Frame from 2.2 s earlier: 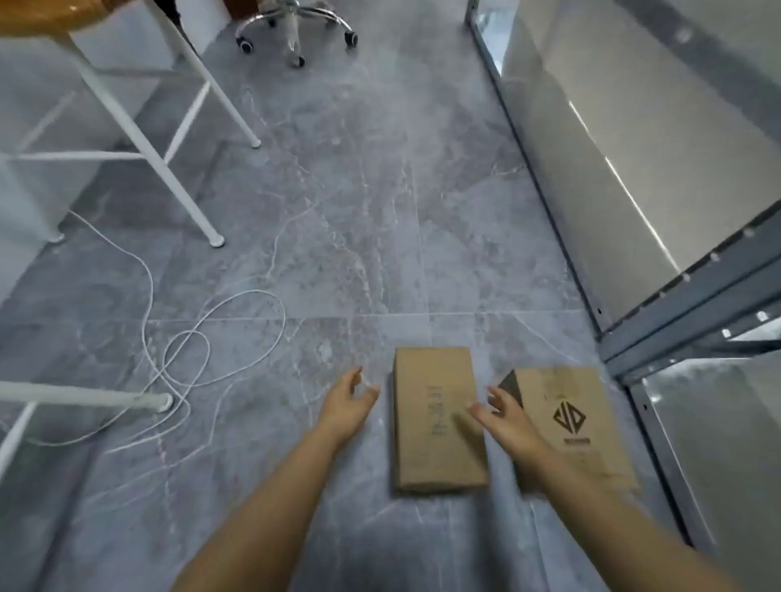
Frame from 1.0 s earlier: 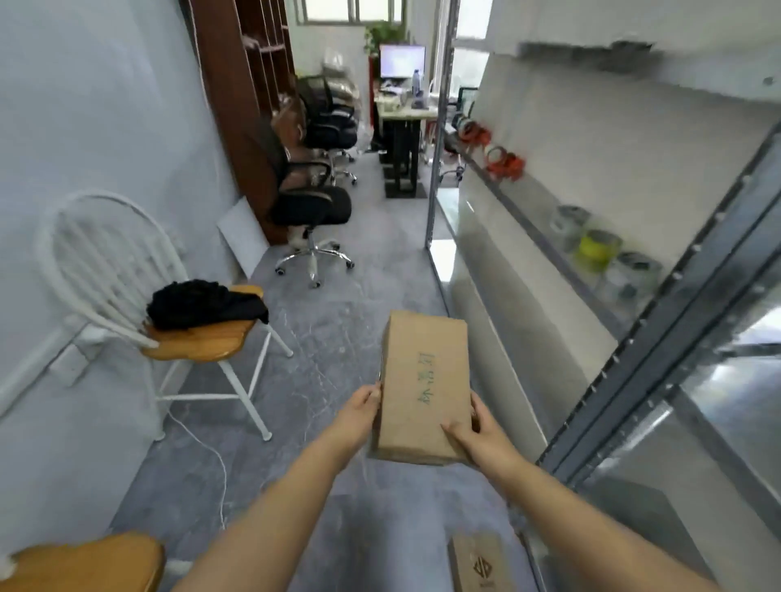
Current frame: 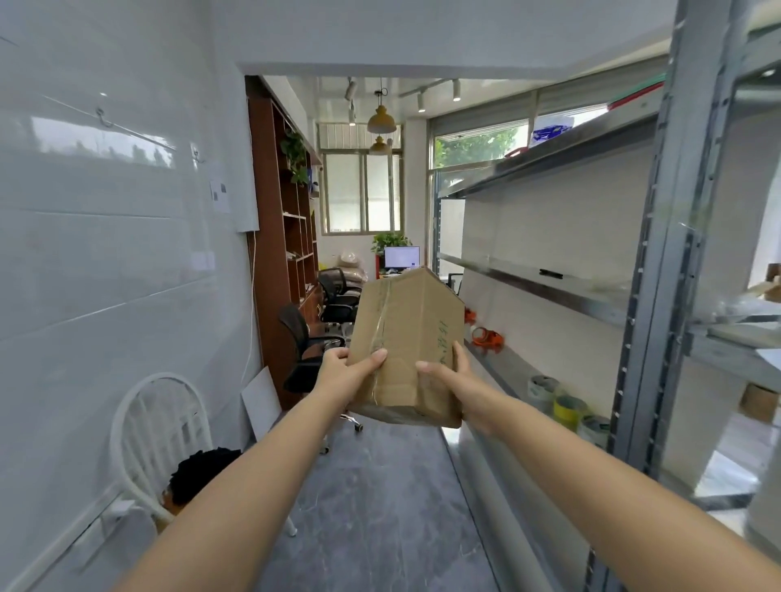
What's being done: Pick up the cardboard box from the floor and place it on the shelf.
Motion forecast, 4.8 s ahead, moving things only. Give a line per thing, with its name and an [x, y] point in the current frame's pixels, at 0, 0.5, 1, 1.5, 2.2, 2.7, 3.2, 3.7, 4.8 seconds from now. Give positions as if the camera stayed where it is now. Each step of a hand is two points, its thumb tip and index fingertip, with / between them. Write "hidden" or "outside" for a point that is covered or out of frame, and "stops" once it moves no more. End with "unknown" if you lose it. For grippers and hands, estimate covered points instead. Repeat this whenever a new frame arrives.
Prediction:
long cardboard box with green lettering: [408, 348] [422, 318] [422, 319] [427, 321] [525, 331] [641, 389] outside hidden hidden
left hand: [392, 348]/[362, 352] [359, 328]/[361, 340] [376, 324]/[384, 335] [385, 315]/[408, 320] [484, 329]/[502, 340] [578, 377]/[606, 400] [714, 406]/[771, 452] outside unknown
right hand: [409, 364]/[446, 336] [452, 330]/[453, 321] [457, 336]/[443, 341] [476, 335]/[469, 319] [577, 341]/[548, 348] [708, 417]/[665, 416] outside unknown

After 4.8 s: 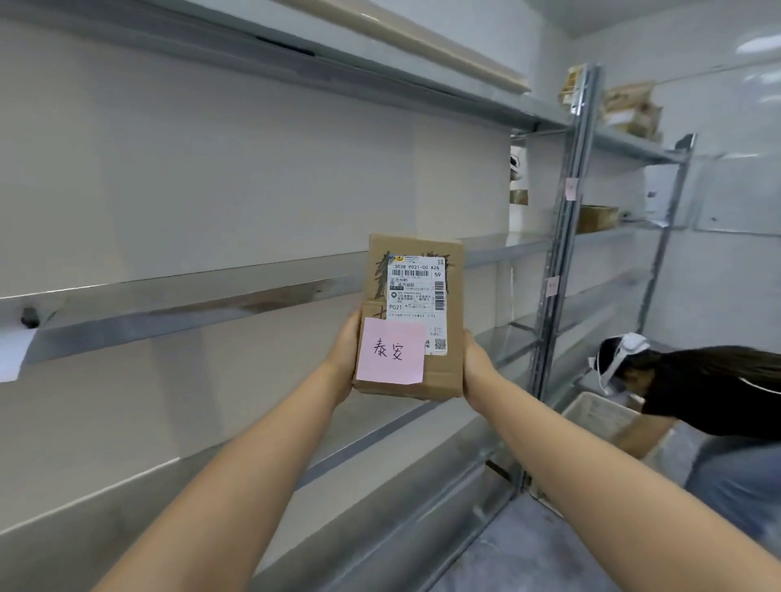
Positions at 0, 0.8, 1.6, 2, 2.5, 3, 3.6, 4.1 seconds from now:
long cardboard box with green lettering: [411, 317] [564, 319] [609, 282] [609, 268] [613, 265] [616, 279] [579, 280] [546, 288]
left hand: [372, 305]/[403, 314] [524, 305]/[555, 315] [578, 273]/[600, 281] [581, 259]/[600, 267] [586, 257]/[602, 262] [578, 281]/[593, 284] [543, 285]/[559, 288] [515, 293]/[529, 295]
right hand: [455, 327]/[432, 335] [618, 333]/[581, 338] [638, 292]/[617, 296] [636, 271]/[613, 279] [626, 271]/[612, 274] [614, 284]/[597, 290] [575, 285]/[564, 292] [544, 292]/[531, 301]

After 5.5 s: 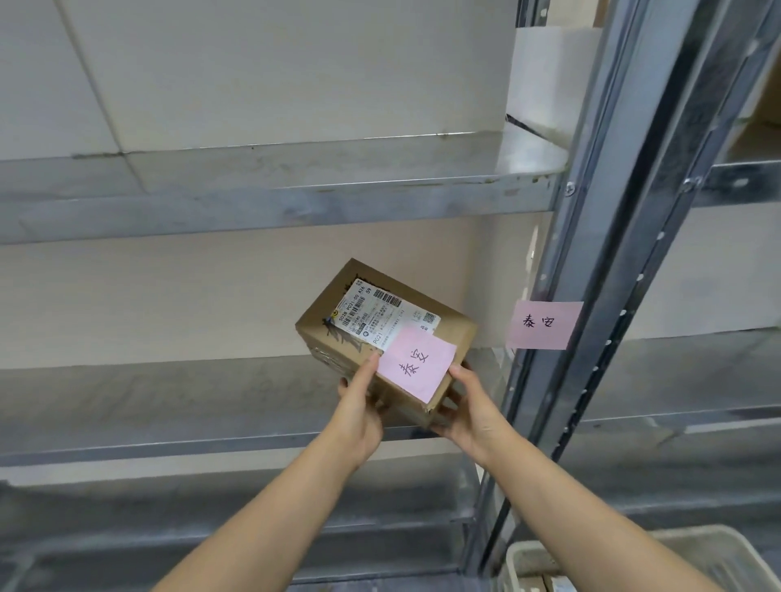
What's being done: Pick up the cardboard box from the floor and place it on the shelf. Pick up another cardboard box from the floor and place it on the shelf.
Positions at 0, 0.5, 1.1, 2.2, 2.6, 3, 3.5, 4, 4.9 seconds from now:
long cardboard box with green lettering: [387, 338] [387, 363] [407, 368] [399, 361] [399, 361] [399, 361] hidden hidden hidden
left hand: [384, 354]/[370, 353] [327, 354]/[347, 357] [351, 361]/[368, 359] [205, 387]/[183, 380] [12, 529]/outside outside outside outside outside
right hand: [442, 365]/[437, 360] [448, 352]/[440, 366] [480, 345]/[450, 351] [312, 346]/[313, 311] [137, 443]/[157, 384] outside outside outside outside

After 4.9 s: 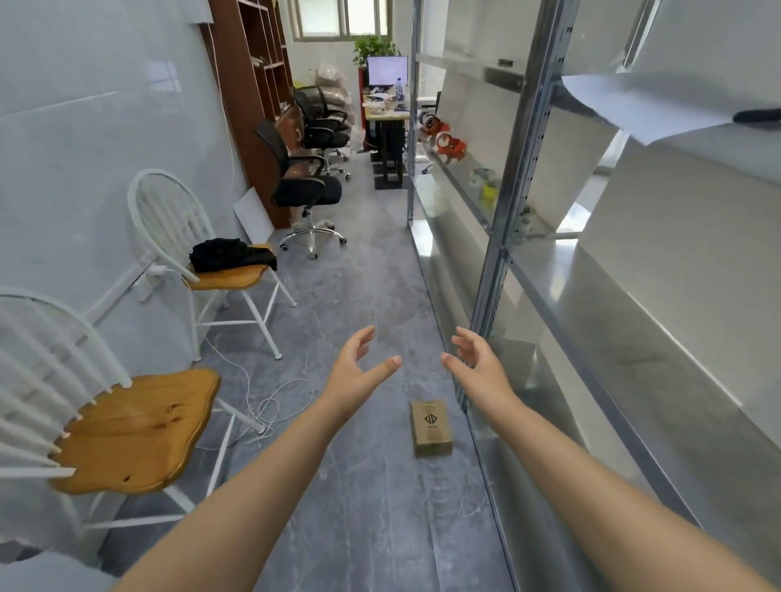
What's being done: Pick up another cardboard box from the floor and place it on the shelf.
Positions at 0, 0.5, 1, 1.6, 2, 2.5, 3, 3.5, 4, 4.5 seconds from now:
cardboard box with black diamond logo: [431, 427] [431, 427] [431, 427] [431, 427] [431, 427] [431, 412] [425, 347] [411, 251] [396, 187] [402, 145]
left hand: [399, 356]/[374, 324] [403, 282]/[383, 269] [405, 295]/[391, 286] [415, 361]/[405, 351] [420, 412]/[413, 404] [426, 420]/[417, 408] [397, 341]/[405, 340] [388, 244]/[391, 256] [377, 193]/[381, 195] [381, 142]/[392, 158]
right hand: [439, 354]/[455, 328] [430, 283]/[440, 271] [431, 291]/[440, 280] [435, 361]/[445, 352] [440, 423]/[453, 414] [440, 425]/[445, 420] [433, 362]/[440, 355] [423, 269]/[431, 261] [411, 196]/[423, 179] [420, 129]/[396, 145]

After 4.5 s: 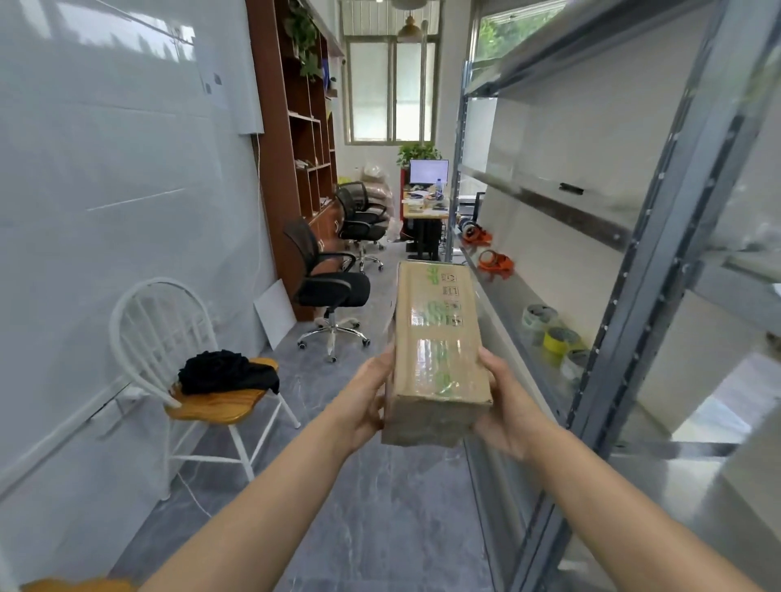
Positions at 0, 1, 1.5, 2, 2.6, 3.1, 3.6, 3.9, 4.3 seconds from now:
cardboard box with black diamond logo: [436, 353] [479, 329] [503, 338] [632, 435] hidden hidden hidden hidden hidden
left hand: [400, 346]/[418, 359] [431, 329]/[414, 317] [445, 317]/[475, 320] [543, 376]/[601, 399] unknown
right hand: [470, 357]/[425, 356] [540, 336]/[497, 333] [554, 360]/[564, 334] [730, 519]/[762, 471] unknown

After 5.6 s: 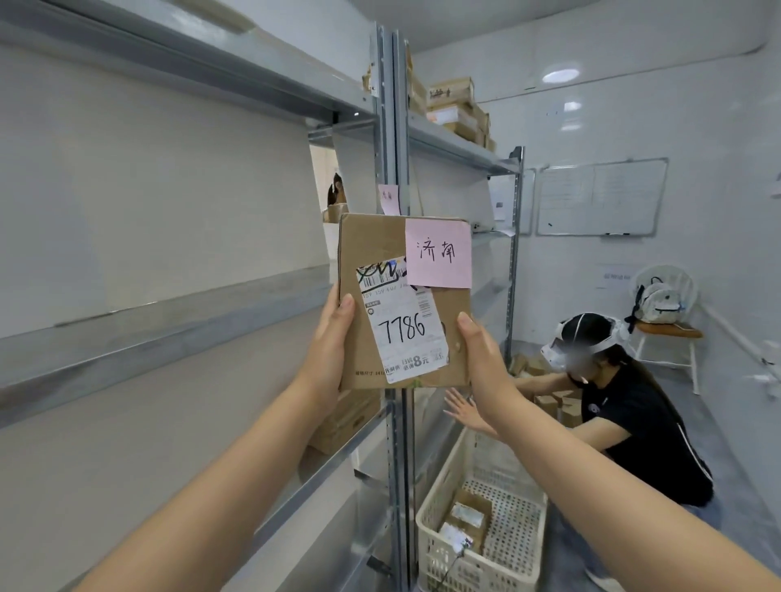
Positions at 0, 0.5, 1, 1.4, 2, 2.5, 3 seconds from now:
cardboard box with black diamond logo: [405, 302] [395, 262] [387, 238] [358, 219] [338, 215] [330, 238] [332, 255]
left hand: [352, 296]/[357, 280] [360, 257]/[358, 250] [366, 235]/[351, 235] [335, 217]/[328, 213] [324, 219]/[298, 225] [310, 227]/[304, 223] [313, 232]/[317, 238]
right hand: [451, 313]/[435, 315] [433, 276]/[416, 280] [412, 265]/[413, 253] [379, 253]/[383, 239] [360, 240]/[364, 229] [351, 215]/[339, 233] [349, 229]/[335, 236]

